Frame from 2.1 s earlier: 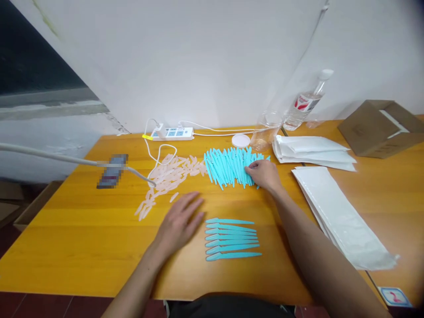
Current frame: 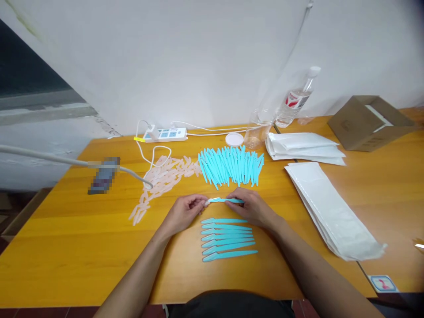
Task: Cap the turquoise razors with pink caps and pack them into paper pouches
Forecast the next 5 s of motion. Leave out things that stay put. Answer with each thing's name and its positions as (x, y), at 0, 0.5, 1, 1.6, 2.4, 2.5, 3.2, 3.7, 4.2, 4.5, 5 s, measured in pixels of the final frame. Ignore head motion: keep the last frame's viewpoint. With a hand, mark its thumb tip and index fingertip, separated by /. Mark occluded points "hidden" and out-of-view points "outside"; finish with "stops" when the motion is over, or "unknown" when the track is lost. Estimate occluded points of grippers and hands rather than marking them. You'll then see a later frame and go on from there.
turquoise razor: (227, 201) (225, 210) (224, 214) (228, 213) (225, 217) stops
translucent pink cap: (208, 202) (212, 212) (209, 216) stops
left hand: (208, 202)/(210, 203) (209, 210)/(215, 211) (206, 225)/(210, 213) (208, 224)/(223, 215) (205, 222)/(212, 213) (205, 224)/(212, 213) (209, 244)/(214, 216) (209, 241)/(214, 216) (210, 245)/(215, 217) (210, 244)/(215, 216) (196, 226)/(201, 210)
right hand: (229, 202)/(227, 203) (223, 212)/(221, 213) (228, 223)/(221, 209) (249, 176)/(250, 176) (242, 169)/(244, 171) (242, 169)/(243, 171) (246, 166)/(246, 167) (246, 170)/(247, 169) (244, 172)/(247, 171) (243, 172)/(247, 171) (246, 177)/(248, 176)

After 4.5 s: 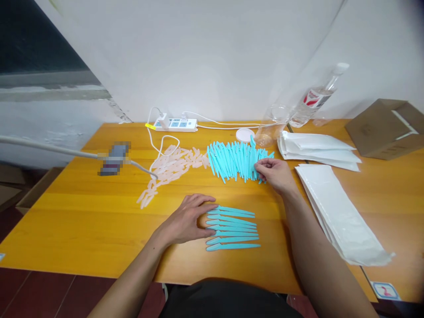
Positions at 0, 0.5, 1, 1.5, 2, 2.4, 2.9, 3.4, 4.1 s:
turquoise razor: hidden (256, 168) (240, 187) (237, 191) (237, 192) (237, 192) (235, 194) (231, 203) (231, 204)
translucent pink cap: hidden hidden (147, 194) (178, 193) (211, 192) (212, 190) (219, 194) (220, 202) (215, 201)
left hand: (215, 233)/(222, 207) (202, 214)/(208, 200) (148, 197)/(146, 195) (175, 200)/(174, 196) (208, 190)/(207, 187) (209, 190)/(211, 191) (216, 193)/(217, 197) (215, 202)/(218, 202) (211, 214)/(215, 200)
right hand: (253, 167)/(256, 167) (256, 172)/(258, 171) (252, 192)/(249, 192) (249, 195)/(246, 198) (250, 196)/(246, 200) (250, 197)/(245, 199) (241, 195)/(241, 202) (237, 206)/(236, 210) (240, 217)/(236, 202)

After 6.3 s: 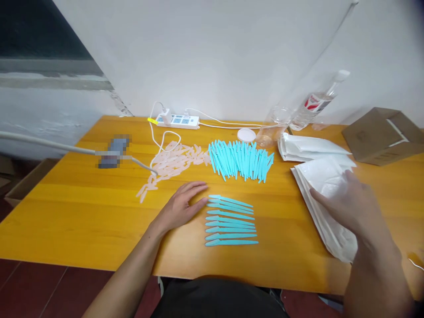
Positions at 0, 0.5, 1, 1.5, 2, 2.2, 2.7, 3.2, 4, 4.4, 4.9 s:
turquoise razor: (231, 204) (231, 204) (231, 204) (231, 204) (231, 204) (231, 204) (231, 204) (231, 204) (227, 204) (226, 205) (199, 190)
white paper pouch: (331, 203) (324, 198) (315, 192) (267, 199) (294, 190) (351, 176) (276, 204) (272, 188) (260, 196) stops
translucent pink cap: (214, 201) (214, 201) (214, 201) hidden hidden hidden hidden hidden hidden (214, 202) (179, 192)
left hand: (206, 202)/(211, 189) (212, 224)/(217, 196) (213, 211)/(216, 190) (239, 182)/(234, 170) (258, 207)/(260, 197) (263, 194)/(258, 200) (274, 193)/(266, 209) (213, 198)/(216, 195) (223, 196)/(227, 198) (212, 203)/(214, 203) (179, 195)/(178, 194)

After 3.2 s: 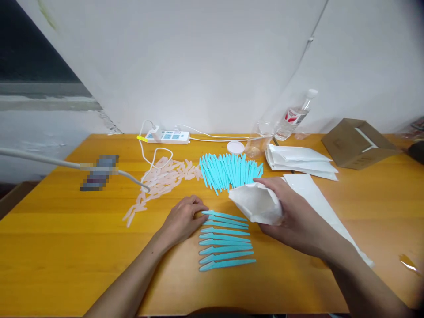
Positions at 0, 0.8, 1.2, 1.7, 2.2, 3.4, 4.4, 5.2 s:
turquoise razor: (227, 220) (222, 221) (220, 221) (190, 209) hidden hidden hidden hidden
white paper pouch: (262, 203) (252, 210) (254, 208) (255, 208) (255, 209) (254, 210) (251, 211) (248, 212)
translucent pink cap: hidden hidden (206, 220) (168, 212) hidden hidden hidden hidden
left hand: (206, 215)/(208, 212) (215, 214)/(219, 215) (205, 221)/(207, 221) (169, 216)/(168, 215) (207, 230)/(208, 225) (206, 234)/(207, 236) (205, 241)/(205, 244) (205, 242)/(208, 237)
right hand: (262, 218)/(255, 183) (234, 223)/(221, 201) (235, 219)/(223, 197) (236, 220)/(222, 197) (234, 223)/(222, 200) (235, 224)/(221, 199) (234, 225)/(219, 197) (230, 229)/(215, 196)

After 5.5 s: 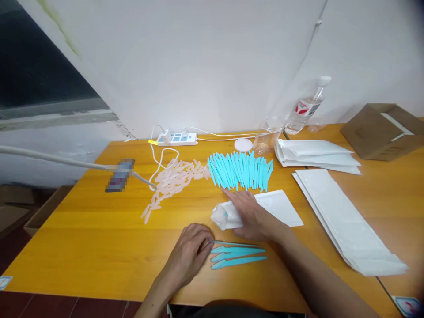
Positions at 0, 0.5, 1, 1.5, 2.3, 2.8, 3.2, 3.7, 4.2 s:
turquoise razor: (235, 244) (221, 215) hidden hidden hidden hidden hidden hidden hidden
turquoise razor: (237, 250) (237, 250) (237, 247) (215, 215) hidden hidden hidden hidden hidden
turquoise razor: (238, 254) (238, 254) (238, 254) (238, 254) (236, 253) (211, 219) hidden hidden hidden
turquoise razor: (238, 261) (238, 261) (238, 261) (238, 261) (238, 261) (238, 261) (241, 267) (213, 224) hidden
white paper pouch: (258, 210) (256, 211) (254, 211) (254, 211) (256, 211) (255, 212) (256, 212) (253, 214) (244, 214)
left hand: (211, 244)/(214, 246) (214, 217)/(217, 217) (211, 245)/(213, 248) (205, 221)/(204, 223) (218, 254)/(221, 251) (199, 224)/(198, 224) (219, 272)/(224, 264) (200, 228)/(204, 227) (210, 209)/(205, 199)
right hand: (238, 226)/(223, 192) (236, 228)/(220, 193) (236, 229)/(220, 193) (235, 229)/(219, 193) (236, 229)/(220, 195) (235, 231)/(218, 195) (234, 232)/(218, 196) (234, 232)/(216, 196) (225, 227)/(225, 181)

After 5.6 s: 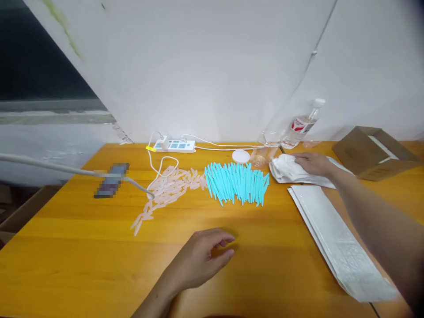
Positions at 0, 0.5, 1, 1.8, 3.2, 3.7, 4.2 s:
turquoise razor: hidden hidden (233, 193) (222, 212) (221, 216) (222, 219) (223, 221)
left hand: (231, 251)/(238, 244) (211, 217)/(212, 220) (221, 191)/(220, 196) (196, 191)/(198, 191) (198, 213)/(198, 210) (203, 216)/(204, 219) (203, 219)/(204, 223)

